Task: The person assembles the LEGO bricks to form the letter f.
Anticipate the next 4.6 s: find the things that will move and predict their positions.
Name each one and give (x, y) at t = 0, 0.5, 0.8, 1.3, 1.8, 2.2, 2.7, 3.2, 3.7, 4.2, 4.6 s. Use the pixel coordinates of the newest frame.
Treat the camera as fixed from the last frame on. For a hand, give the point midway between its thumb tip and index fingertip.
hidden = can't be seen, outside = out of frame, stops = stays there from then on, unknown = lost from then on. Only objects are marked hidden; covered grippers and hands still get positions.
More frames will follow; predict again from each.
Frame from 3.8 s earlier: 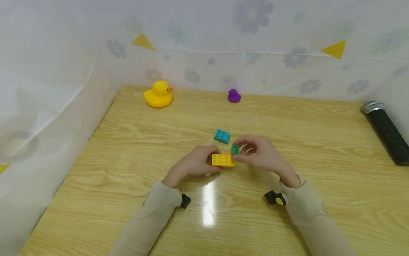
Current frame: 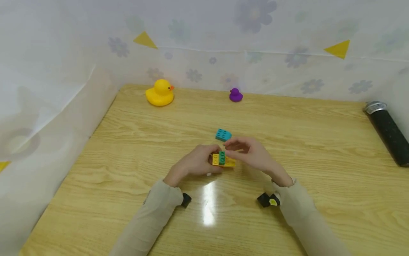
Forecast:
teal curved LEGO brick: (224, 135) (224, 135) (223, 135) (223, 135) (224, 136) (226, 137) (231, 139) (233, 143) (229, 150) (229, 153) (228, 154)
right hand: (228, 150) (231, 133) (227, 134) (227, 136) (228, 136) (232, 138) (238, 140) (238, 144) (233, 152) (231, 154) (231, 155)

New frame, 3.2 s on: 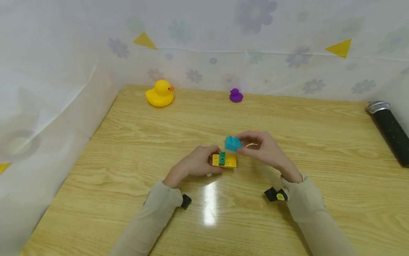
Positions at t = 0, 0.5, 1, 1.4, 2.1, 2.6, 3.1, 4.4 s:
teal curved LEGO brick: (233, 144) (228, 151) (228, 154) stops
right hand: (239, 145) (233, 153) (231, 155) stops

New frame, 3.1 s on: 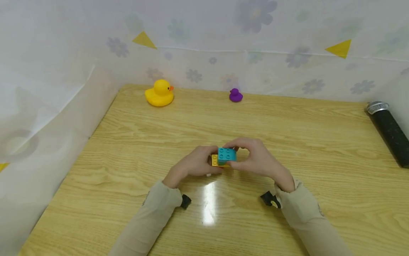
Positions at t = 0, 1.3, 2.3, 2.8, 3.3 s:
yellow LEGO plate with red and green brick stem: (219, 164) (220, 164) (224, 160) stops
teal curved LEGO brick: (227, 155) (228, 156) (231, 149) (229, 145) (227, 146)
left hand: (224, 165) (224, 166) (224, 158) stops
right hand: (228, 156) (229, 157) (230, 151) (236, 152) (237, 153)

